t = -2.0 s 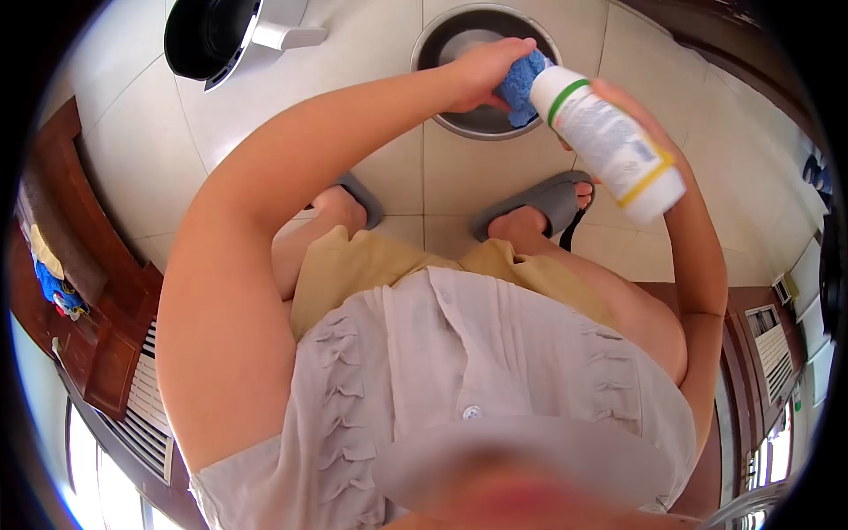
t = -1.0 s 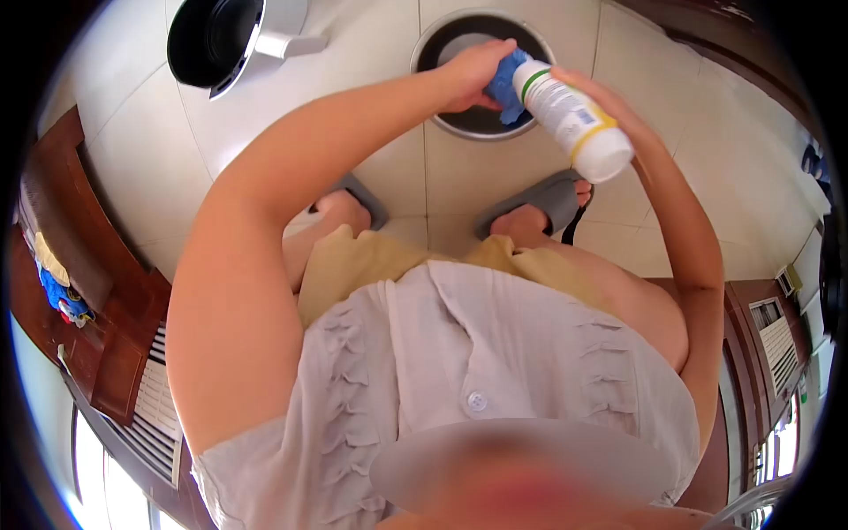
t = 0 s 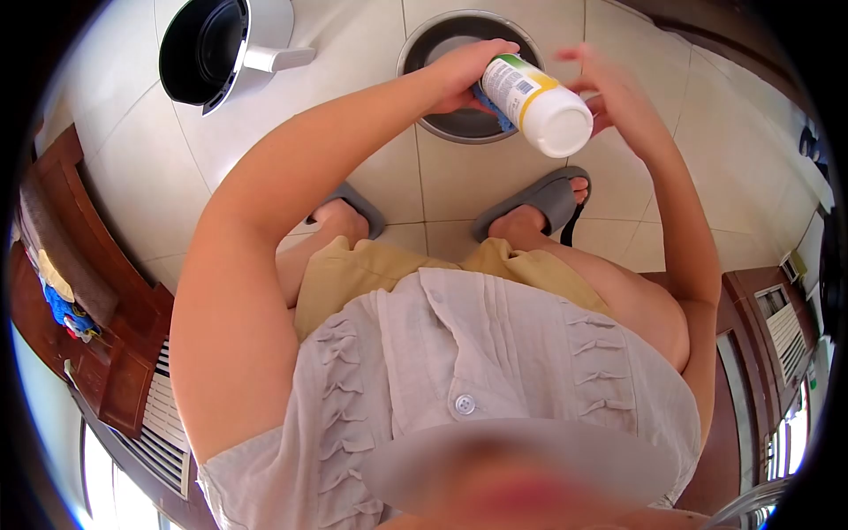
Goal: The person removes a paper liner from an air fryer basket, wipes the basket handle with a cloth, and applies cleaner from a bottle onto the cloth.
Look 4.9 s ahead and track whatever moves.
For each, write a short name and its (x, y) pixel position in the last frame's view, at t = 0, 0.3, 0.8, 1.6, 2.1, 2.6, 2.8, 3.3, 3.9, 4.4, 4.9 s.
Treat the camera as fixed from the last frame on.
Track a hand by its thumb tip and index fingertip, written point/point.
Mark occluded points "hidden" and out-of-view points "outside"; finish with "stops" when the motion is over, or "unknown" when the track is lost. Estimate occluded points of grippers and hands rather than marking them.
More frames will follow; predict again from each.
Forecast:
white cleaner bottle with green and yellow label: (533, 102) (513, 92) (531, 89) (572, 74) (564, 78) (565, 85) (568, 82) (597, 63) (616, 22) stops
blue cloth: (493, 109) (489, 108) (499, 109) (489, 74) (490, 74) (492, 68) (499, 69) (513, 68) (500, 58) (518, 56) (505, 35)
left hand: (519, 46)/(522, 63) (515, 46)/(526, 66) (504, 47)/(519, 63) (470, 11)/(500, 48) (474, 19)/(497, 48) (481, 13)/(507, 44) (490, 10)/(516, 41) (500, 1)/(537, 45) outside/(520, 31) outside/(526, 13) outside
right hand: (573, 54)/(560, 60) (513, 139)/(518, 57) (524, 133)/(531, 55) (592, 89)/(590, 59) (580, 99)/(585, 61) (580, 123)/(579, 70) (579, 121)/(580, 68) (579, 94)/(602, 53) (585, 27)/(612, 11) (582, 38)/(535, 26) (532, 31)/(505, 24)

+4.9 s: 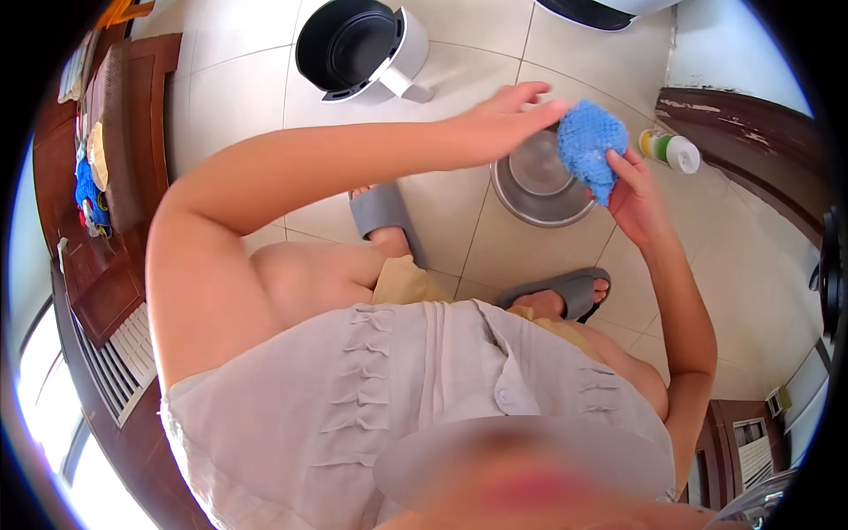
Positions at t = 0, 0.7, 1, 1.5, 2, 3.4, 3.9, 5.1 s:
blue cloth: (592, 147) (463, 67) (446, 60) (414, 66) (407, 71) (407, 74) (420, 80) (438, 65)
black and white air fryer basket with handle: (360, 50) (358, 59) (358, 64) (358, 75) stops
left hand: (559, 106)/(544, 93) (369, 91)/(358, 71) (378, 91)/(369, 78) (410, 93)/(398, 78) stops
right hand: (612, 150)/(595, 138) (482, 52)/(466, 56) (458, 41)/(444, 41) (423, 77)/(427, 69) (426, 83)/(423, 76) (424, 81)/(423, 74) (442, 86)/(438, 77) (437, 55)/(443, 61)

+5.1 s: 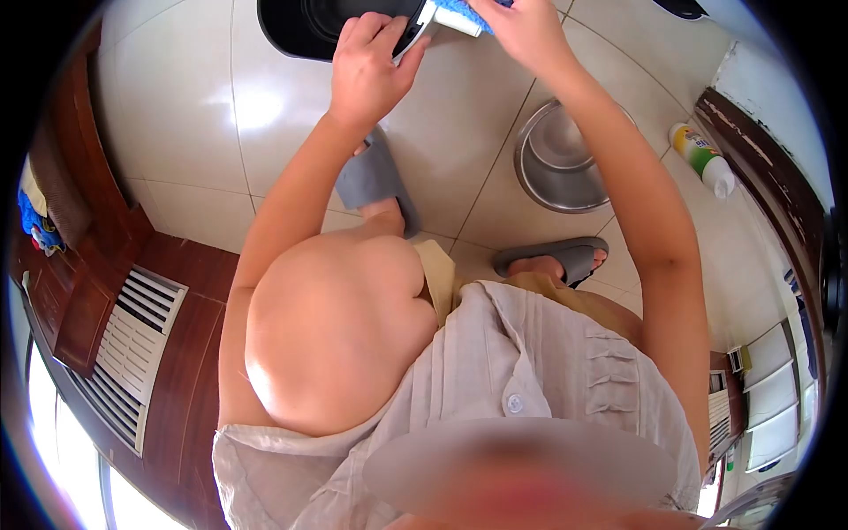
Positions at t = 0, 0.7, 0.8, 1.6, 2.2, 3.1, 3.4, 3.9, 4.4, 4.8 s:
blue cloth: (466, 11) (447, 32) (438, 26) (433, 14) (434, 14) (510, 21) (449, 3) (420, 0) (416, 16) (428, 11)
black and white air fryer basket with handle: (334, 21) (333, 24) (333, 25) (330, 22) (331, 21) (356, 19) (349, 21) (346, 22) (341, 27) (342, 29)
left hand: (422, 42)/(408, 24) (418, 42)/(410, 22) (414, 52)/(404, 25) (422, 36)/(406, 15) (424, 33)/(404, 15) (439, 50)/(411, 30) (437, 48)/(419, 31) (433, 47)/(418, 30) (431, 49)/(415, 31) (435, 43)/(416, 27)
right hand: outside/(473, 6) (479, 47)/(478, 37) (473, 47)/(470, 34) (466, 19)/(461, 7) (461, 20)/(467, 13) outside/(517, 1) (458, 16)/(461, 3) (448, 8)/outside (444, 18)/(442, 11) (457, 1)/outside

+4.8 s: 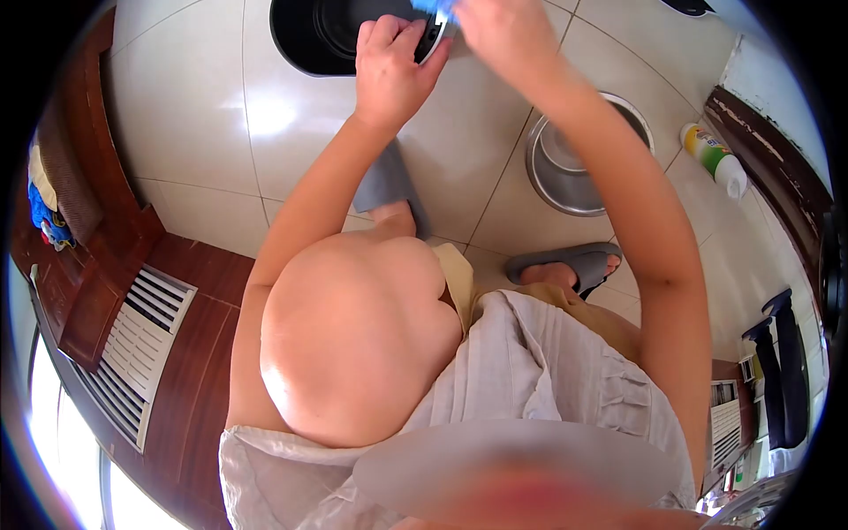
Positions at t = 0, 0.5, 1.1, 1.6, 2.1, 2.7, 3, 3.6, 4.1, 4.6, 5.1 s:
blue cloth: (436, 8) (459, 12) (480, 12) (476, 19) (496, 19) (471, 5) (472, 0) (457, 2) (473, 12) outside (460, 19)
black and white air fryer basket with handle: (351, 28) (352, 29) (351, 28) (357, 24) (377, 13) (380, 45) (375, 35) (375, 44) (376, 49) (372, 48) (368, 48)
left hand: (444, 42)/(425, 26) (444, 44)/(425, 26) (444, 43)/(426, 26) (444, 46)/(425, 27) (449, 44)/(425, 29) (381, 79)/outside (396, 89)/outside (399, 86)/outside (395, 90)/outside unknown
right hand: outside outside (487, 6)/outside (484, 1)/(492, 2) outside/(492, 1) (478, 6)/(478, 3) (471, 10)/(473, 4) (456, 23)/(455, 15) (472, 25)/(473, 16) (470, 9)/(468, 3) (442, 35)/(442, 27)

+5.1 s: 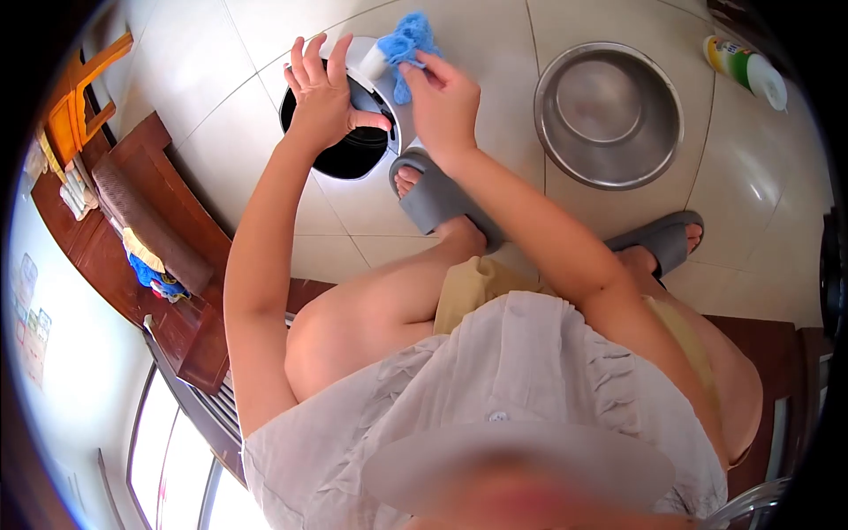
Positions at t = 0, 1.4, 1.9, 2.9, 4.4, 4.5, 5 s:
blue cloth: (408, 46) (396, 44) (363, 36) (366, 37) (402, 12) (396, 9) (360, 19)
black and white air fryer basket with handle: (352, 106) (350, 107) (354, 104) (359, 103) (364, 92) stops
left hand: (393, 128)/(350, 36) (395, 114)/(338, 36) (404, 92)/(336, 27) (408, 81)/(329, 24) (410, 65)/(324, 22) stops
right hand: (399, 70)/(400, 61) (392, 22)/(405, 17) (350, 26)/(357, 18) (358, 18)/(361, 5) outside outside outside

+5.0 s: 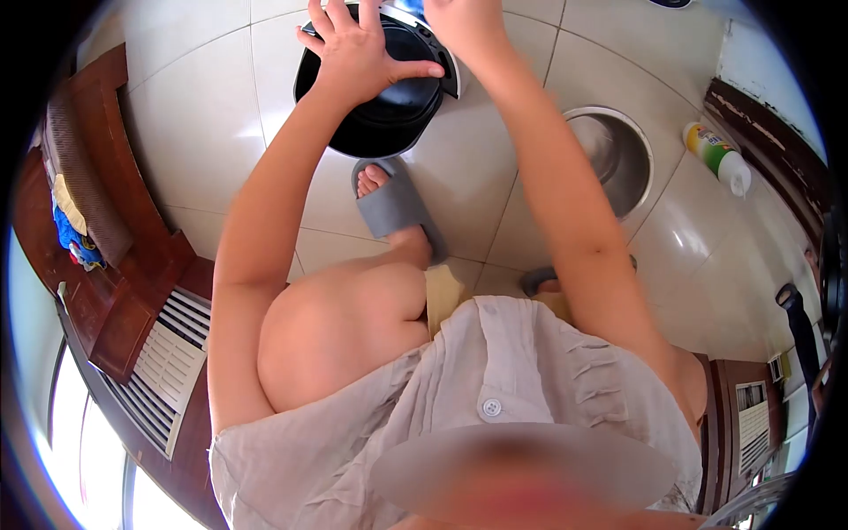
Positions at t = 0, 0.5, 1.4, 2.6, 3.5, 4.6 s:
blue cloth: (412, 7) (443, 16) (407, 12) (458, 17) (409, 16) (447, 14)
left hand: (433, 73)/outside (432, 74)/outside (430, 72)/outside (412, 69)/(383, 3) (412, 58)/outside (418, 50)/outside
right hand: outside (457, 8)/outside (438, 15)/(434, 9) outside (420, 31)/(412, 5) (456, 24)/(448, 25)

